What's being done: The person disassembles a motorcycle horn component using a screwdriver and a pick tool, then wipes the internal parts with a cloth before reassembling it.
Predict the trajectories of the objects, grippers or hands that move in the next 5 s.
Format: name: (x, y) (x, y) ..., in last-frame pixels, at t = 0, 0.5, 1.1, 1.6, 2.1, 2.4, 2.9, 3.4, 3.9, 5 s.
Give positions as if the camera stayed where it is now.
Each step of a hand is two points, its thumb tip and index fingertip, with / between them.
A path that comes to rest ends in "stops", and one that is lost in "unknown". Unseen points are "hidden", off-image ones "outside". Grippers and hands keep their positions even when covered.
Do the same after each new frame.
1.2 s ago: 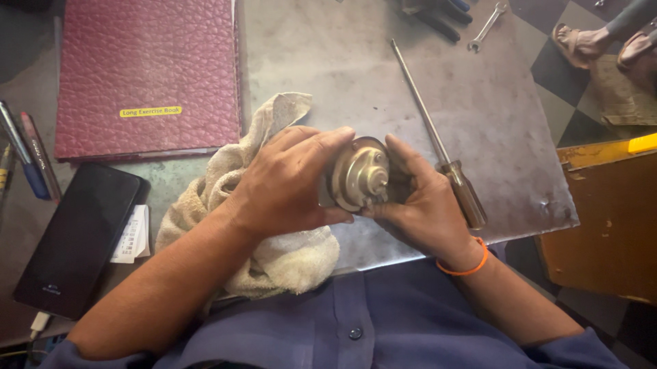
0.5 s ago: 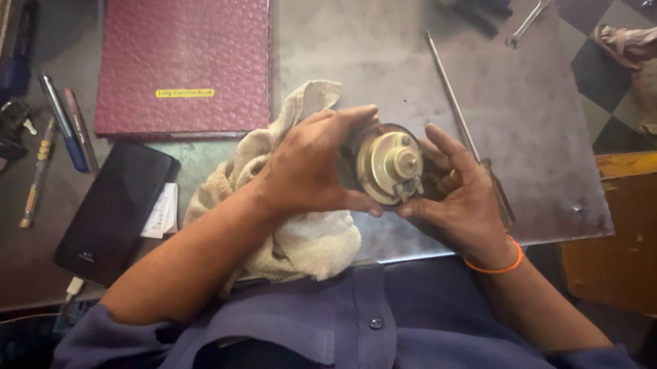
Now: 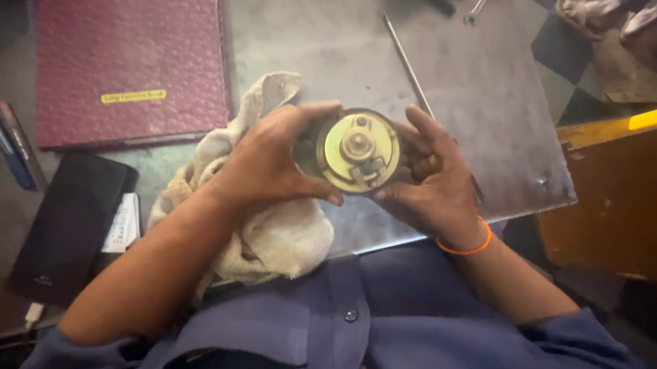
black and brass motorcycle horn: (357, 152) (348, 155) (332, 151) (332, 153) (330, 153) (336, 141) (349, 86) (299, 39) (332, 27) (332, 27)
off-white cloth rag: (257, 215) (257, 215) (257, 215) (257, 215) (257, 215) (257, 215) (257, 215) (257, 215) (225, 219) (283, 137)
long screwdriver with brown handle: (428, 111) (428, 111) (428, 111) (428, 111) (428, 111) (428, 111) (428, 111) (428, 111) (428, 111) (554, 112)
left hand: (338, 203)/(333, 102) (330, 150)/(327, 154) (306, 102)/(337, 139) (311, 100)/(335, 147) (309, 94)/(331, 144) (314, 99)/(325, 157) (313, 68)/(327, 103) (297, 54)/(276, 52) (269, 230)/(282, 181) (291, 95)/(279, 59)
right hand: (377, 196)/(409, 109) (384, 151)/(378, 131) (387, 128)/(364, 160) (386, 128)/(363, 165) (385, 127)/(369, 167) (374, 123)/(367, 152) (393, 82)/(377, 89) (406, 175)/(421, 145) (327, 242)/(328, 185) (541, 140)/(559, 108)

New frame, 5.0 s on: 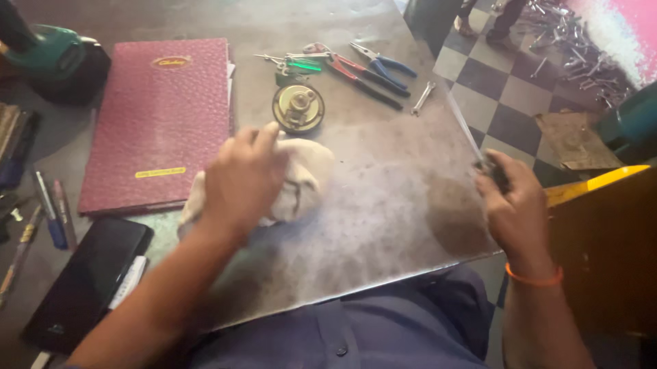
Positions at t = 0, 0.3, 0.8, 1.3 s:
off-white cloth rag: (275, 184) (307, 169) (397, 216) (251, 222)
long screwdriver with brown handle: (479, 156) (537, 161) (465, 159) (393, 156)
left hand: (282, 157)/(274, 133) (341, 179)/(336, 162) (373, 209)/(381, 191) (249, 195)/(194, 138)
right hand: (478, 178)/(485, 154) (536, 212)/(546, 191) (507, 219)/(514, 197) (428, 173)/(441, 145)

